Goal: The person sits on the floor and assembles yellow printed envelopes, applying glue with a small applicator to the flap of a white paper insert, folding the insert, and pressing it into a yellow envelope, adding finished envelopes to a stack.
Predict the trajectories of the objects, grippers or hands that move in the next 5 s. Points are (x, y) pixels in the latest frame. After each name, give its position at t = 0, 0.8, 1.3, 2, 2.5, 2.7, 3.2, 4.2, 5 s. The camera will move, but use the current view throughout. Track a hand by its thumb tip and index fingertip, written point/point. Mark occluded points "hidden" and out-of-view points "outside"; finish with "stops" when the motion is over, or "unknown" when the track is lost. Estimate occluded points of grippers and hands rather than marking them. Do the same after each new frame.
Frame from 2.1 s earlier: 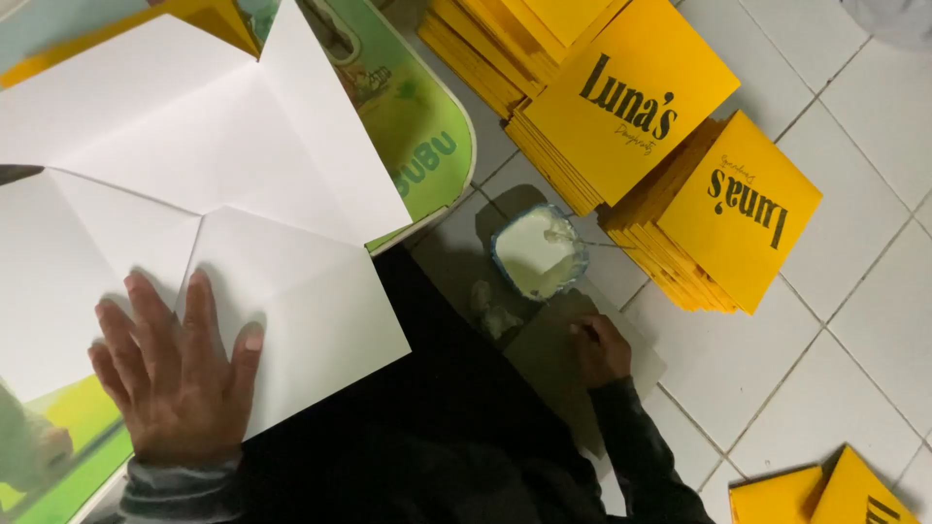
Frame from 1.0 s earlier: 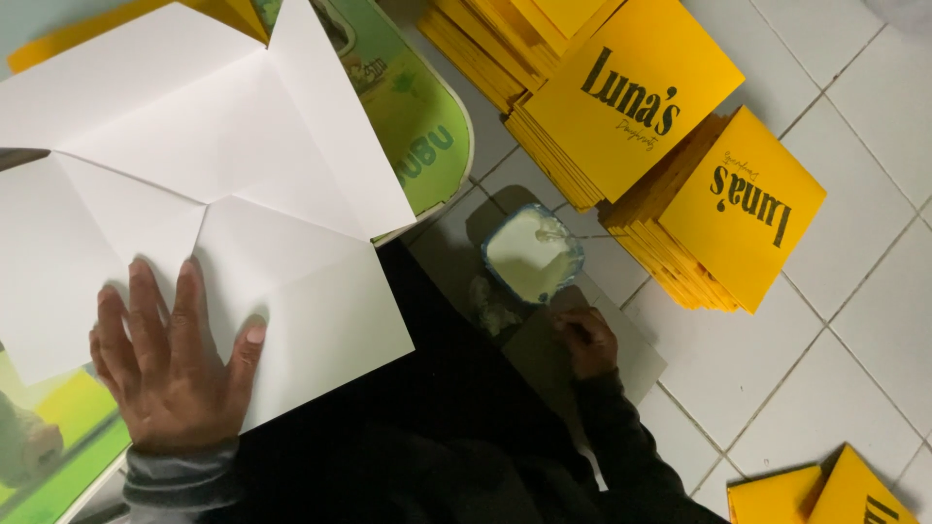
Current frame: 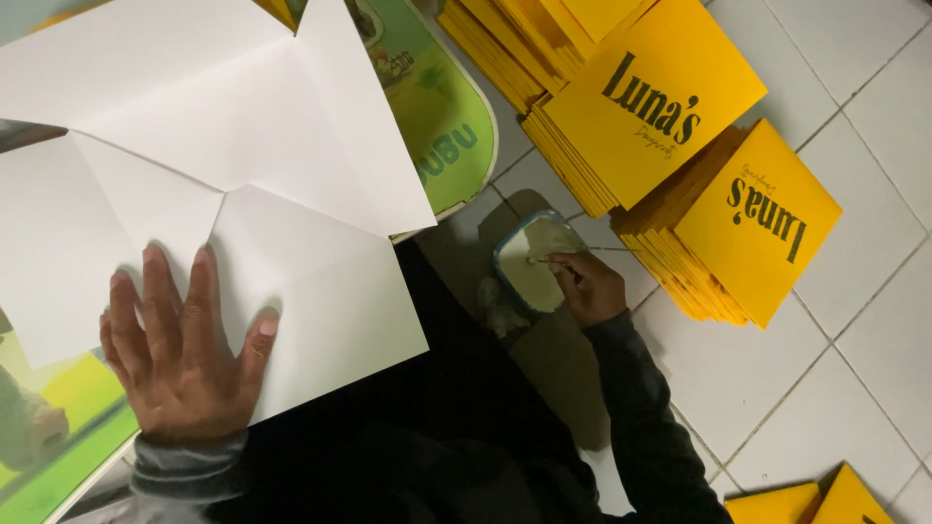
yellow printed envelope with white inside: (227, 192) (235, 191) (285, 187) (261, 183) (208, 198) (208, 198) (208, 198) (274, 187) (270, 186)
small glue applicator stick: (549, 262) (559, 285) (585, 276) (511, 134) (645, 364) (642, 363) (850, 420) (517, 147) (500, 122)
gray cardboard insert: (577, 370) (577, 370) (577, 370) (568, 386) (561, 398) (557, 376) (658, 408) (221, 206) (210, 206)
left hand: (274, 309)/(200, 257) (278, 312)/(182, 260) (281, 309)/(188, 260) (314, 331)/(295, 255) (550, 386)/(533, 339) (570, 388)/(562, 346) (579, 381)/(584, 379) (344, 278)/(309, 177) (334, 275)/(296, 171)
right hand: (557, 270)/(553, 257) (577, 288)/(575, 282) (639, 272)/(623, 273) (565, 120)/(536, 121) (691, 356)/(668, 364) (679, 357)/(663, 365) (884, 403)/(872, 400) (590, 83)/(549, 99) (549, 77)/(525, 96)

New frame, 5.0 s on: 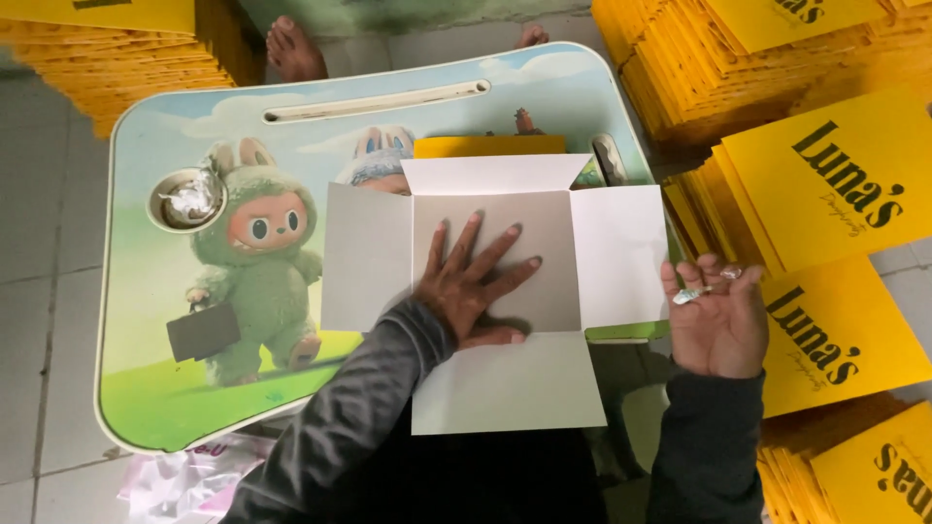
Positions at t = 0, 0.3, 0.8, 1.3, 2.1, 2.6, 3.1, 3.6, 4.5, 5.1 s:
small glue applicator stick: (705, 287) (699, 281) (696, 268) (629, 192) (580, 179) (633, 184) (656, 189) (675, 277) (673, 235) (720, 315)
left hand: (524, 340)/(536, 263) (525, 338)/(536, 261) (533, 327)/(539, 266) (565, 292)/(592, 248) stops
right hand: (754, 272)/(732, 278) (748, 264)/(725, 273) (757, 257)/(730, 261) (668, 176)/(658, 181) (582, 169)/(583, 172) (638, 171)/(640, 174) (672, 173)/(669, 180) (686, 265)/(682, 274) (701, 232)/(679, 234) (782, 337)/(749, 329)

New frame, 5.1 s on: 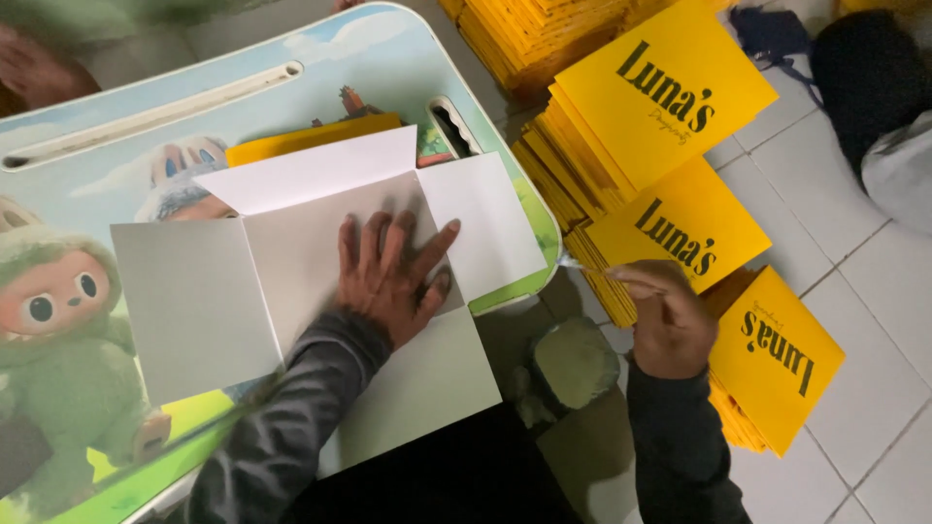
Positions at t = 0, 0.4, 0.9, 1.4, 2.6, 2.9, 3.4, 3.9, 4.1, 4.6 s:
small glue applicator stick: (593, 269) (589, 359) (586, 362) (590, 308) (565, 259) (578, 216) (412, 201) (451, 279) (578, 292) (574, 350)
gray cardboard insert: (354, 265) (357, 260) (355, 259) (351, 260) (349, 261) (352, 262) (334, 265) (335, 268) (335, 268) (343, 259)
left hand: (443, 274)/(458, 222) (445, 271)/(463, 221) (442, 270)/(461, 218) (443, 271)/(457, 218) (433, 268)/(454, 213) (412, 258)/(411, 191) (280, 211)/(300, 169) (394, 249)/(379, 201) (427, 275)/(409, 213) (429, 280)/(406, 208)
right hand: (649, 278)/(620, 277) (599, 362)/(594, 355) (598, 361)/(596, 359) (630, 311)/(621, 313) (599, 267)/(590, 266) (626, 208)/(605, 213) (451, 152)/(440, 162) (474, 229)/(469, 242) (630, 262)/(614, 257) (575, 350)/(577, 344)

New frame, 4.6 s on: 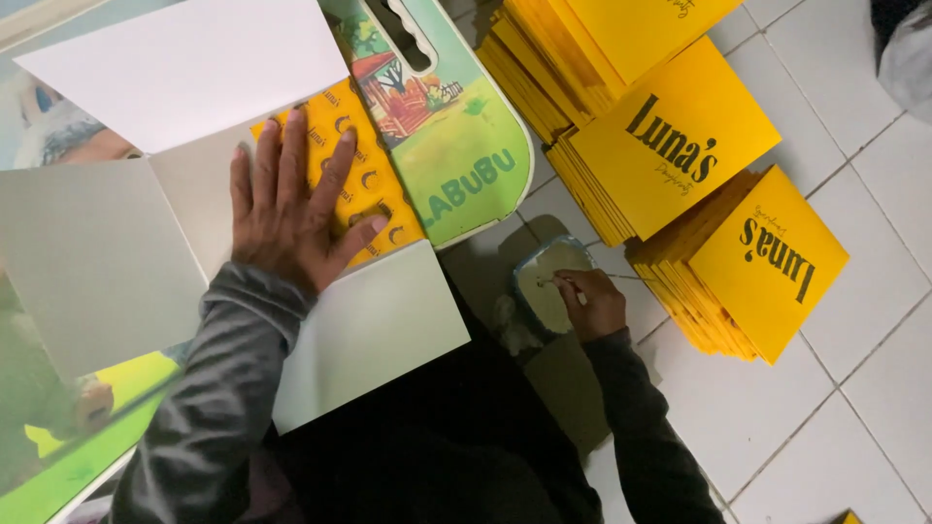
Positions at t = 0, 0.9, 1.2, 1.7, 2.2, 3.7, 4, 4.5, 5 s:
yellow printed envelope with white inside: (288, 196) (309, 205) (313, 201) (273, 201) (312, 186) (361, 171) (321, 180) (341, 175) (287, 194)
small glue applicator stick: (558, 282) (352, 161) (128, 120) (9, 166) (76, 143) (37, 341) (116, 317) (100, 320) (269, 98)
gray cardboard insert: (274, 201) (293, 213) (301, 202) hidden hidden (344, 168) (303, 174) (322, 170) (273, 199)
left hand: (382, 218)/(346, 134) (378, 226)/(336, 153) (366, 222)/(317, 147) (326, 194)/(269, 137) (355, 222)/(312, 159) (407, 168)/(368, 122) (376, 170)/(350, 138) (397, 177)/(376, 153) (355, 191)/(336, 162)
right hand: (559, 282)/(561, 276) (412, 103)/(408, 100) (131, 76)/(151, 81) outside/(10, 141) (66, 105)/(78, 114) (25, 324)/(28, 338) (105, 294)/(115, 305) (88, 302)/(98, 313) (291, 50)/(291, 60)

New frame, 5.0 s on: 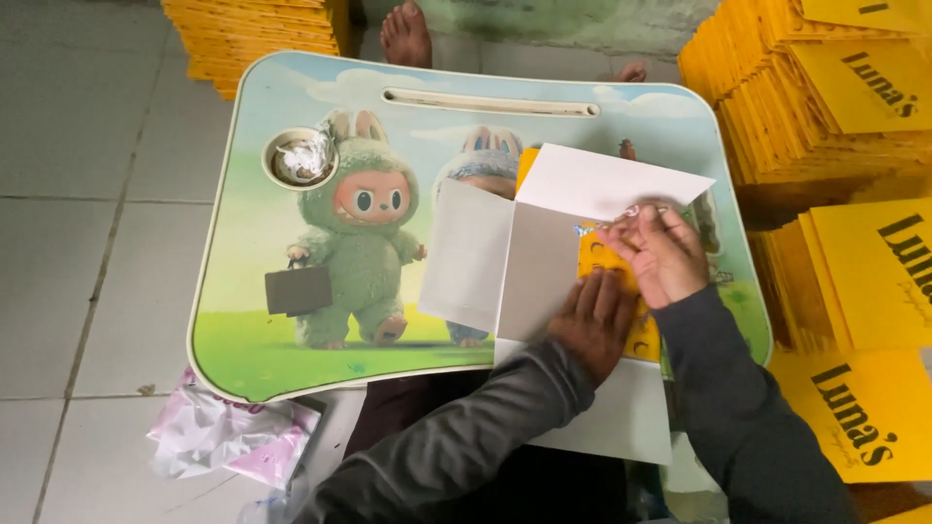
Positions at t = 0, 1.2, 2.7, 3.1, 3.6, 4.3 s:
yellow printed envelope with white inside: (580, 284) (579, 297) (562, 341) (551, 341) stops
small glue applicator stick: (606, 224) (757, 364) (769, 458) (663, 275) (662, 242) (666, 207)
left hand: (630, 309)/(633, 286) (599, 290)/(601, 244) (595, 331)/(598, 272) stops
right hand: (647, 211)/(637, 214) (863, 382)/(835, 372) (834, 479)/(821, 476) (694, 278)/(687, 275) (681, 237)/(676, 235) (682, 203)/(676, 203)

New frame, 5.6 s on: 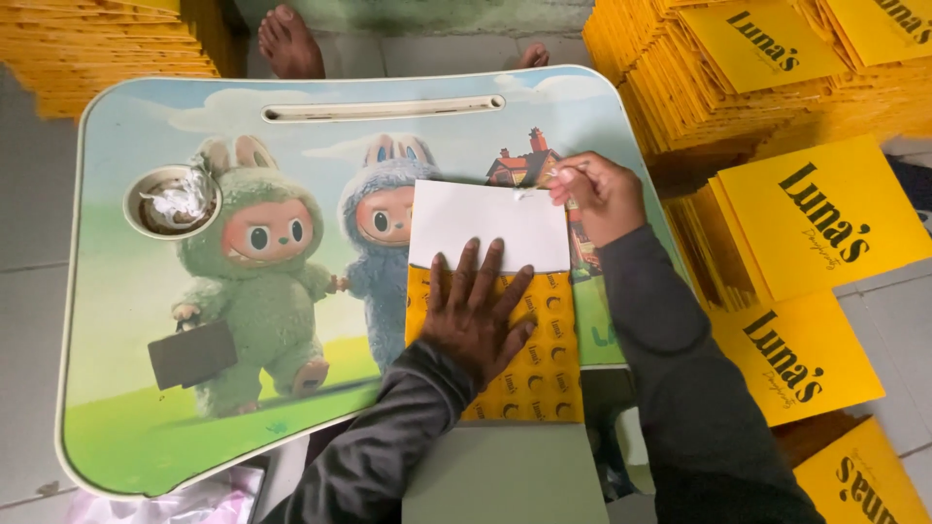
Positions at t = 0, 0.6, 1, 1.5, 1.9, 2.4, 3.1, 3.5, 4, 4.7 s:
yellow printed envelope with white inside: (492, 345) (491, 345) (493, 344) (494, 342) (495, 340) (492, 339) (505, 341) (513, 342) (516, 337) (506, 297)
small glue applicator stick: (539, 186) (523, 193) (442, 177) (437, 191) (432, 257) (456, 220) (516, 371) (532, 397) (538, 227) (562, 255)
left hand: (528, 324)/(526, 272) (525, 322)/(524, 271) (527, 325)/(524, 273) (527, 323)/(521, 276) (525, 324)/(508, 278) (534, 323)/(513, 287) (528, 182)/(537, 156) (576, 184)/(527, 223) (528, 337)/(542, 287) (540, 320)/(527, 247)
right hand: (568, 171)/(557, 168) (549, 178)/(539, 178) (461, 166)/(450, 165) (459, 182)/(446, 180) (449, 243)/(437, 241) (495, 214)/(479, 209) (552, 324)/(536, 338) (544, 350)/(535, 371) (576, 205)/(562, 216) (606, 226)/(590, 235)

